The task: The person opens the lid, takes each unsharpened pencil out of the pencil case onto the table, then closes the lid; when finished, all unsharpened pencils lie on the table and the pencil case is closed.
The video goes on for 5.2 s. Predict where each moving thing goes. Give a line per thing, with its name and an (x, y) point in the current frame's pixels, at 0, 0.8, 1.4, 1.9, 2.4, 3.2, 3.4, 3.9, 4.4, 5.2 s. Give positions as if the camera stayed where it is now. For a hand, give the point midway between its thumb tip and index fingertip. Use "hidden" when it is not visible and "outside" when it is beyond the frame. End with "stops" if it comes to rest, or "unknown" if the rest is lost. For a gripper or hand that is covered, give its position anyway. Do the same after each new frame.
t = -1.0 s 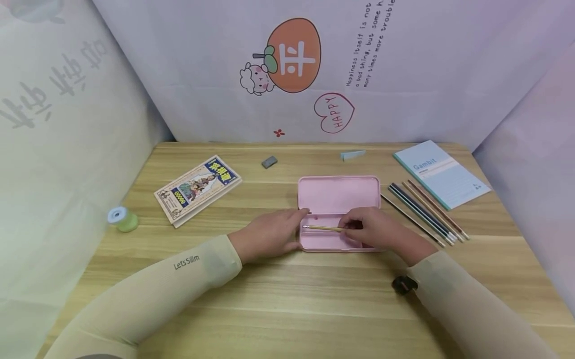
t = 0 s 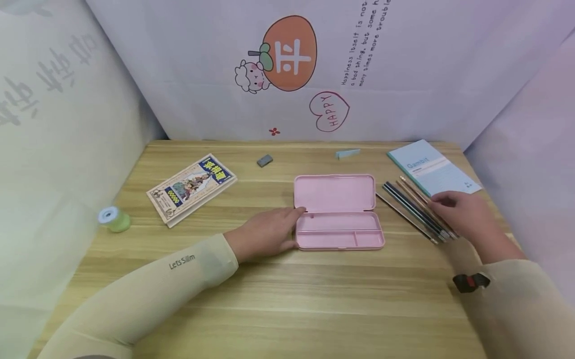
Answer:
yellow unsharpened pencil: (424, 201) (396, 220) (399, 224) (403, 227) stops
pink unsharpened pencil: (337, 231) (337, 231) (337, 231) (337, 231) (331, 231) (335, 231) (335, 231) (335, 230) (377, 203) (384, 220)
left hand: (309, 225) (305, 234) (305, 233) (305, 233) (305, 234) (306, 235) (305, 235) (305, 236) (302, 237) (288, 240)
right hand: (431, 205) (399, 221) (368, 218) (341, 233) (340, 233) (337, 235) (337, 235) (340, 233) (379, 206) (391, 224)

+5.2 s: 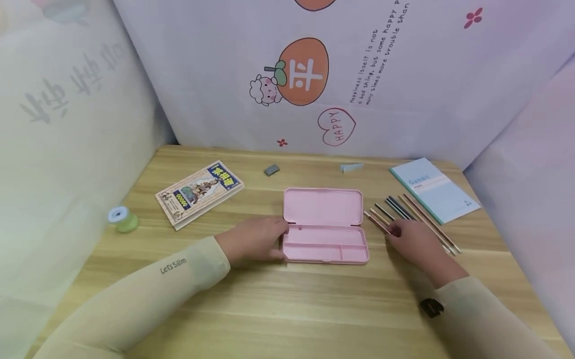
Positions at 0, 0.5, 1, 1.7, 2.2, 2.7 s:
pink pencil case: (324, 225) (324, 225) (323, 224) (306, 232) (314, 237) hidden
left hand: (293, 247) (293, 248) (294, 247) (292, 228) (299, 239) unknown
right hand: (393, 236) (393, 230) (331, 193) (333, 213) (329, 248) unknown

